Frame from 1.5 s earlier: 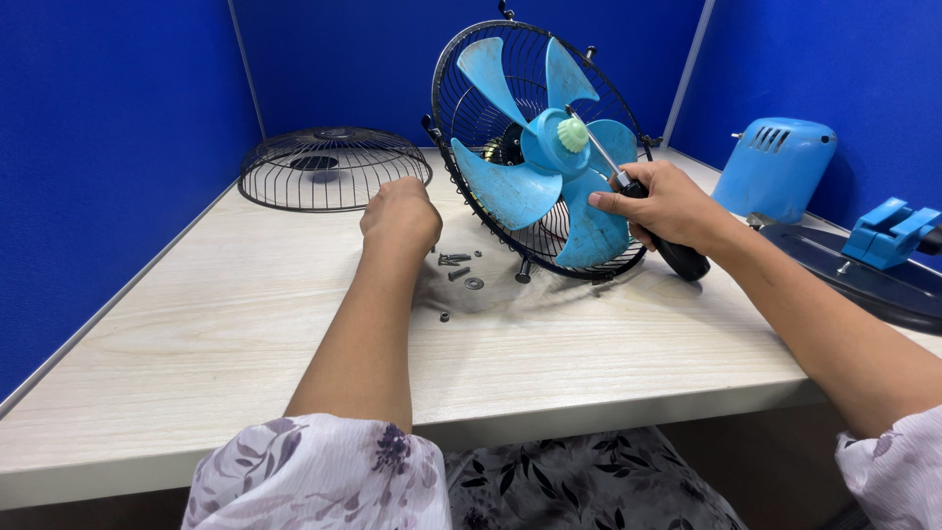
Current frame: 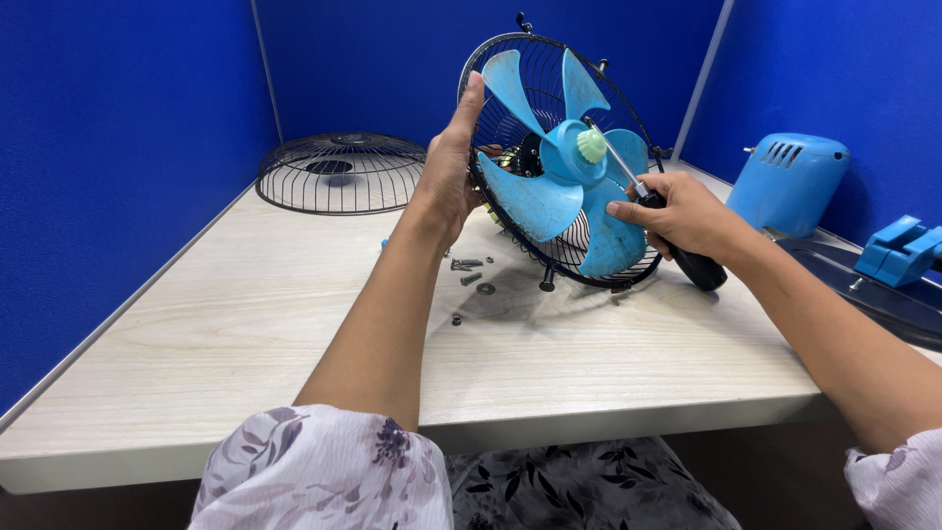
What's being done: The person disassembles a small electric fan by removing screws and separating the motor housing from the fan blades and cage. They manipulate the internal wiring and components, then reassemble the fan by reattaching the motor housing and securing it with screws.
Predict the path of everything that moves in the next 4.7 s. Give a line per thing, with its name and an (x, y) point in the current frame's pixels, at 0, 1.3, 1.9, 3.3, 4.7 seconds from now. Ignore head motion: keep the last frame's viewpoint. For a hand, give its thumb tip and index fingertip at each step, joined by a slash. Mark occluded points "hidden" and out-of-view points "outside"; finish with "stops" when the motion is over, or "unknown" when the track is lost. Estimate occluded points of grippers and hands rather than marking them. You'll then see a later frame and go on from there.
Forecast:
black-handled screwdriver: (659, 215) (679, 196) (659, 262) (633, 265) (640, 257)
brass-colored motor end cover: (493, 206) (497, 209) (503, 211) (512, 190) (512, 190)
left hand: (470, 89)/(496, 120) (465, 92)/(490, 120) (513, 107)/(511, 150) (456, 255)/(478, 253) (404, 215)/(393, 203)
right hand: (609, 212)/(634, 224) (633, 181)/(640, 195) (606, 283)/(596, 277) (584, 294)/(574, 272) (589, 282)/(579, 258)

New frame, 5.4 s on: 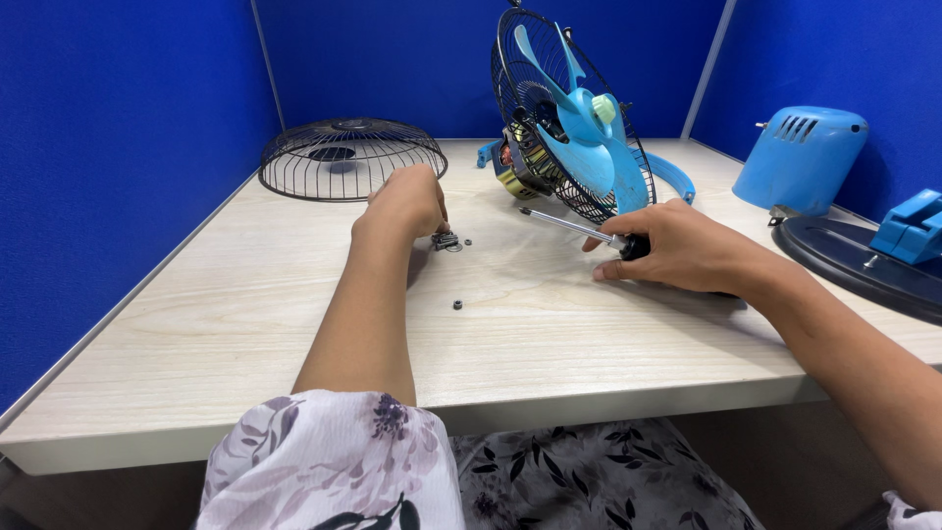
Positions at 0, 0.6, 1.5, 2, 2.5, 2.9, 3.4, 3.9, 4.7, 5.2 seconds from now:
fan head with blue blades, rear cage and motor: (567, 124) (567, 124) (567, 124) (554, 117) (572, 116) (592, 98) (591, 102) (609, 102) (620, 107) (617, 111)
black-handled screwdriver: (633, 247) (602, 271) (584, 258) stops
brass-colored motor end cover: (512, 171) (512, 171) (512, 171) (507, 171) (522, 175) (508, 202) (512, 205) (518, 203) (516, 187) (532, 178)
left hand: (443, 227)/(443, 222) (420, 225)/(432, 211) (436, 216)/(441, 200) (463, 215)/(464, 209) (499, 172)/(481, 194) (531, 211)/(476, 173) (504, 230)/(486, 211) (518, 237)/(496, 208) (529, 211)/(494, 115) (544, 203)/(513, 100)
right hand: (594, 281)/(596, 255) (572, 297)/(565, 270) (532, 203)/(583, 104) (546, 156)/(564, 144) (617, 114)/(602, 114) (685, 28)/(642, 61) (687, 22)/(644, 51) (709, 36)/(666, 66) (728, 72)/(685, 86) (728, 74)/(680, 88)

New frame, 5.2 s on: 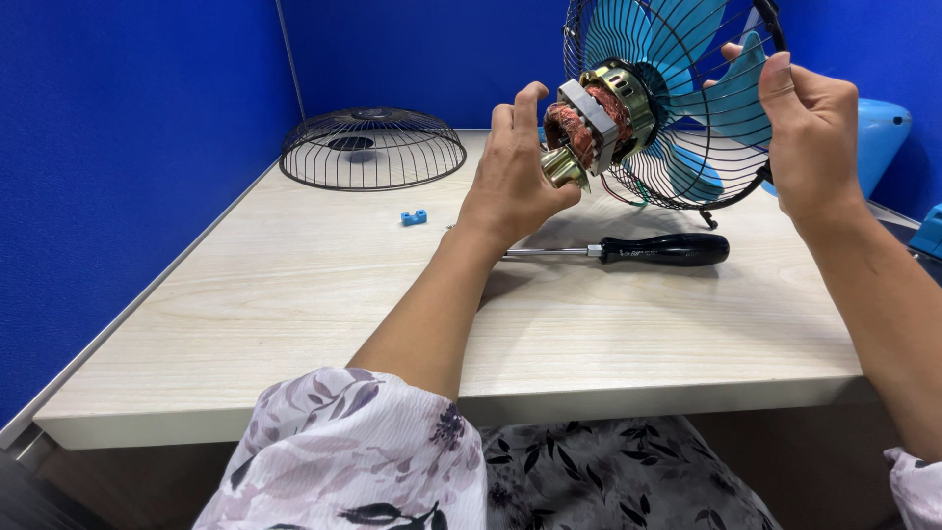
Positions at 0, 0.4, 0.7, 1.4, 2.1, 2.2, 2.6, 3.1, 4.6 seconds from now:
fan head with blue blades, rear cage and motor: (652, 97) (648, 99) (648, 100) (644, 105) (634, 110) (631, 110) (634, 110) (635, 112) (615, 134)
brass-colored motor end cover: (559, 166) (560, 168) (561, 161) (567, 154) (568, 166) (568, 167) (561, 158) (550, 159) (630, 40)
left hand: (570, 193)/(542, 85) (571, 196)/(539, 89) (575, 187)/(538, 84) (586, 184)/(550, 79) (580, 192)/(563, 87) (577, 192)/(564, 90) (580, 191)/(525, 91) (576, 173)/(549, 134) outside/(572, 5)
right hand: (775, 57)/(720, 73) (767, 62)/(718, 68) (768, 58)/(721, 70) (757, 63)/(712, 84) (739, 62)/(701, 70) (739, 68)/(704, 78) (741, 66)/(699, 86) (742, 75)/(700, 85) (782, 73)/(730, 79)

